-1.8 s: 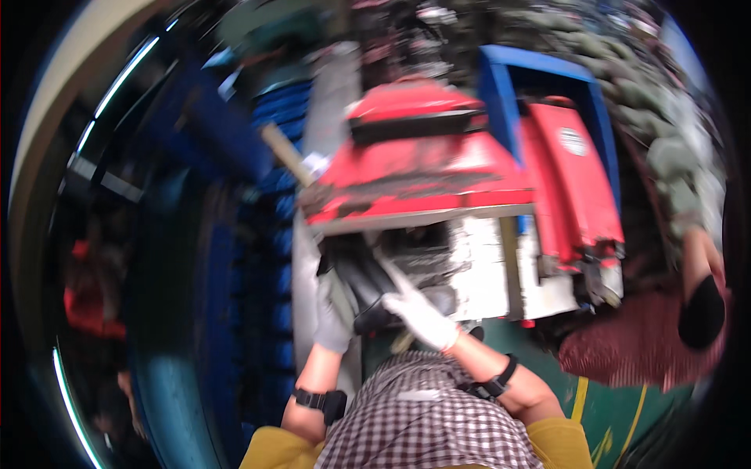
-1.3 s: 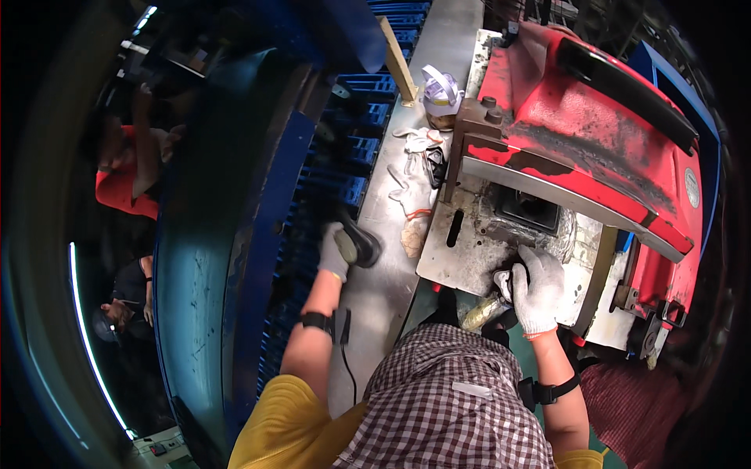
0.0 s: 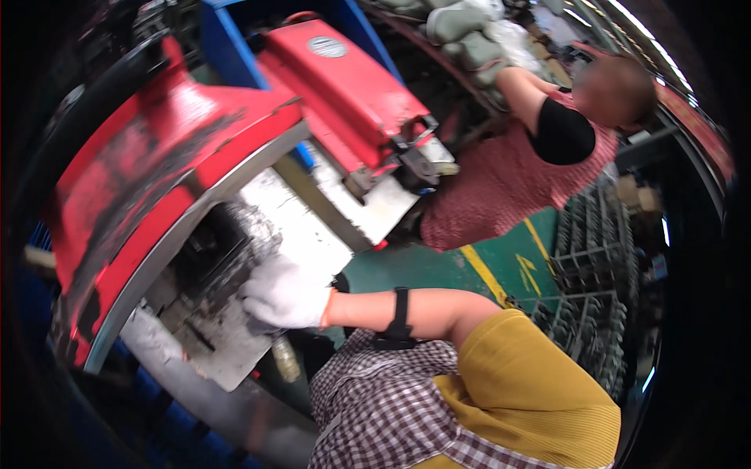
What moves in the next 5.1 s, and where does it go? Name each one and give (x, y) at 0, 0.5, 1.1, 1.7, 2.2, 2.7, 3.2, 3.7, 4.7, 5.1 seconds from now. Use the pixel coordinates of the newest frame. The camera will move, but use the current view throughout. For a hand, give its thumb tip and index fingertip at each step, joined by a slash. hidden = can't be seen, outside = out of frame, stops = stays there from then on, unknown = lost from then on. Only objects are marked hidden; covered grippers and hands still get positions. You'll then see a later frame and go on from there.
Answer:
red press lid with grey round label: (158, 188) (158, 188) (158, 188) (155, 182) (186, 189) (194, 185) (232, 122) stops
red press lid with white round label: (346, 100) (346, 100) (346, 100) (346, 100) (346, 100) (346, 100) (346, 100) (366, 76) (400, 2) (398, 4)
latch lever with taped handle: (282, 349) (282, 349) (282, 349) (282, 349) (272, 340) (293, 307) stops
left hand: (215, 449)/(204, 451) outside/(219, 446) unknown
right hand: (254, 304)/(255, 296) (241, 379)/(205, 350) (171, 246)/(172, 215) (273, 282)/(269, 275) (261, 352)/(249, 364) (337, 267)/(330, 270) (426, 170)/(424, 180) (419, 188)/(415, 179) (343, 127)/(344, 99) (342, 132)/(343, 102)

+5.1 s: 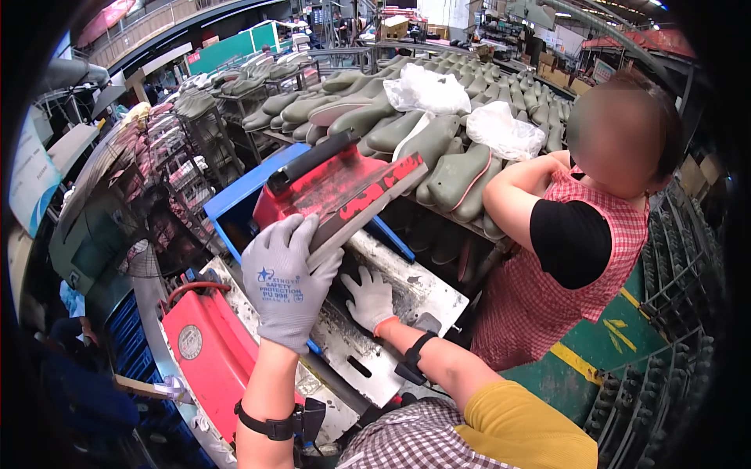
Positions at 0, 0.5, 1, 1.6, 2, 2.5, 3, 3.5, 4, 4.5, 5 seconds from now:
red press lid with white round label: (334, 188) (336, 184) (334, 182) (338, 179) (320, 180) (324, 178) (327, 176) (331, 171) stops
dark rubber boot: (344, 270) (344, 270) (344, 270) (344, 270) (344, 270) (344, 270) (341, 266) (348, 357) (226, 468) outside outside
left hand: (335, 255)/(312, 215) (333, 250)/(313, 212) (332, 250)/(309, 213) (339, 245)/(316, 208) (325, 249)/(305, 212) (330, 247)/(308, 209) (321, 240)/(292, 201) (311, 400)/(302, 378) outside/(238, 461) outside outside
right hand: (352, 302)/(347, 275) (352, 298)/(347, 272) (351, 298)/(346, 272) (355, 295)/(350, 270) (350, 298)/(345, 272) (351, 298)/(344, 272) (353, 293)/(346, 267) (379, 346)/(362, 330) outside/(239, 441) (313, 445)/(301, 433) (327, 434)/(316, 429)

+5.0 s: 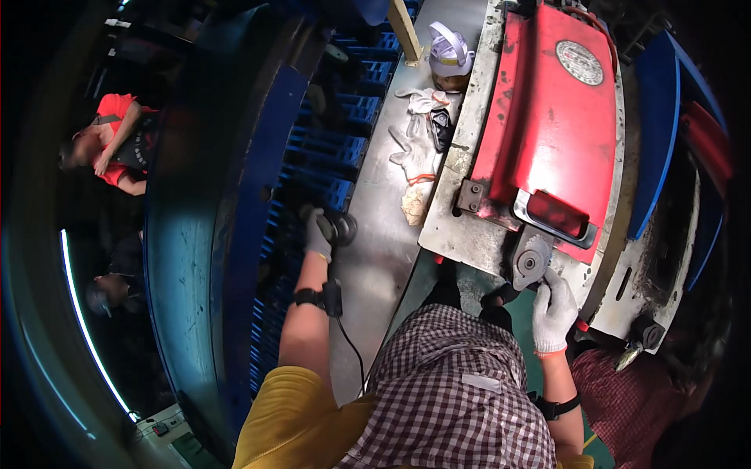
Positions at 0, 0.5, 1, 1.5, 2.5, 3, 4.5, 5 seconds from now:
red press lid with white round label: (706, 147) (706, 147) (706, 147) (706, 147) (706, 147) (715, 175) (682, 221) (700, 252)
dark rubber boot: hidden hidden hidden (322, 276) (690, 222) (679, 219) hidden hidden
left hand: (321, 207)/(320, 205) (333, 168)/(332, 167) (318, 196)/(321, 195) (304, 282)/(319, 273) unknown
right hand: (547, 287)/(549, 272) (533, 285)/(540, 274) (536, 284)/(542, 274) (535, 284)/(543, 269) (678, 242)/(696, 226) (667, 243)/(684, 228) (660, 329)/(661, 325) (657, 322)/(652, 323)

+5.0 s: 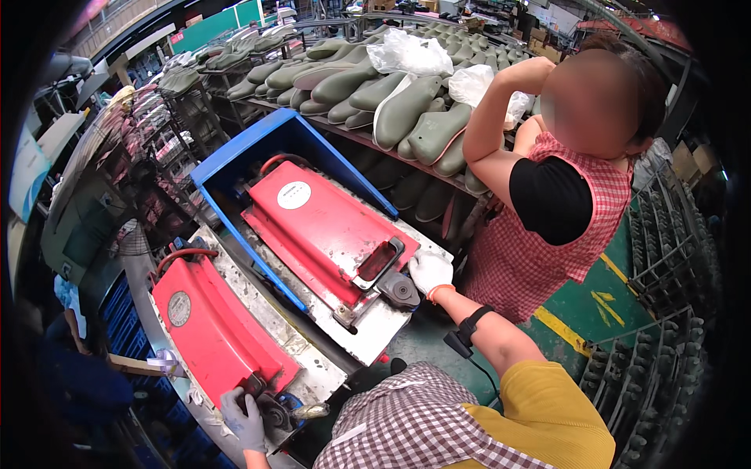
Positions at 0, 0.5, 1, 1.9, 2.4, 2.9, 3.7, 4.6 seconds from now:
left hand: (252, 396)/(243, 388) (271, 385)/(256, 396) (274, 384)/(259, 391) (275, 385)/(260, 392) (275, 383)/(262, 391) (274, 386)/(258, 393) (272, 386)/(258, 386) (275, 384)/(260, 393)

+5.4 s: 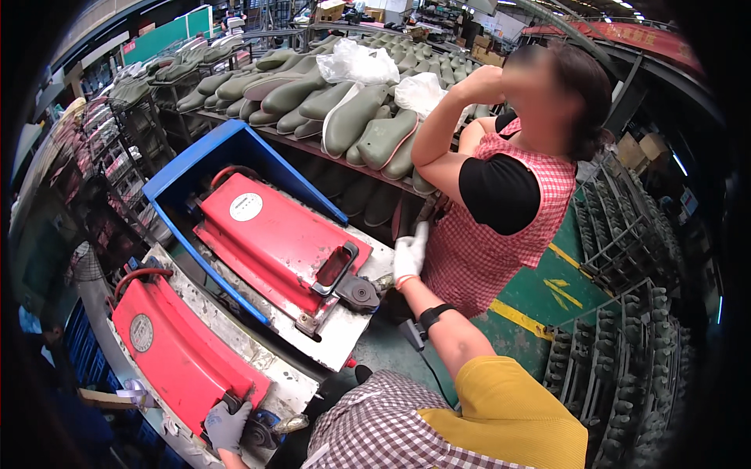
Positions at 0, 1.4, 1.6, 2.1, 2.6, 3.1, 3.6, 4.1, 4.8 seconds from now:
red press lid with grey round label: (185, 355) (185, 355) (185, 355) (185, 355) (185, 355) (185, 355) (189, 356) (172, 357) (129, 357)
latch lever with taped handle: (277, 428) (277, 428) (277, 428) (277, 428) (277, 428) (273, 435) (273, 444) (270, 458) (270, 458)
left hand: (249, 403)/(234, 413) (251, 402)/(237, 411) (251, 402)/(237, 410) (250, 406)/(234, 415) (249, 401)/(236, 410) (247, 399)/(236, 403) (247, 398)/(236, 406) (188, 400)/(177, 391) (173, 431)/(138, 414)
right hand: (409, 239)/(426, 226) (361, 265)/(370, 272) (360, 265)/(370, 271) (358, 267)/(367, 269) (323, 359)/(319, 352) (275, 439)/(290, 438) (276, 460)/(296, 466) (259, 439)/(264, 433) (204, 399)/(180, 369)

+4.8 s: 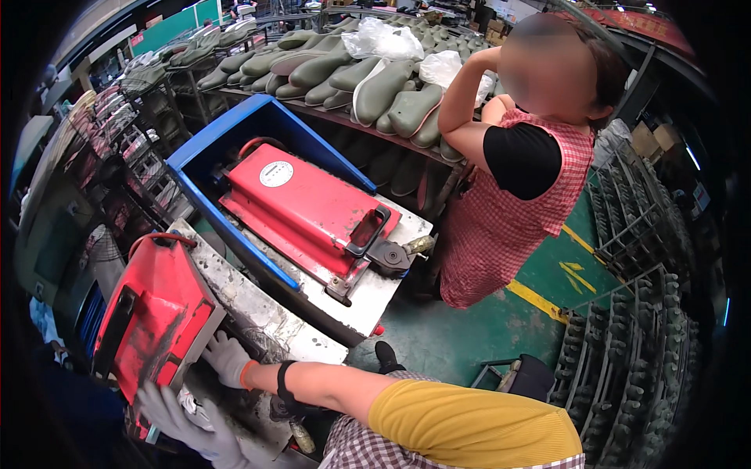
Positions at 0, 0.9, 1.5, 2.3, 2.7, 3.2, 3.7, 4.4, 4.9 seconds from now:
red press lid with grey round label: (153, 322) (183, 317) (183, 317) (183, 317) (183, 317) (183, 317) (175, 306) (211, 317) (215, 315)
latch lever with taped handle: (296, 429) (296, 429) (296, 429) (296, 429) (296, 429) (296, 429) (296, 429) (298, 424) (303, 396)
dark rubber boot: hidden hidden hidden outside outside (227, 373) (222, 364) hidden hidden
left hand: (197, 398)/(160, 380) outside outside outside outside (221, 453)/(196, 433) (133, 313)/(121, 299) (268, 370)/(262, 373) (278, 370)/(265, 369)
right hand: (227, 370)/(204, 339) (276, 434)/(254, 414) (301, 392)/(278, 380) (294, 403)/(276, 385) (286, 410)/(267, 396) (229, 382)/(214, 344) (212, 359)/(205, 330) (305, 421)/(295, 429) (331, 380)/(324, 386)

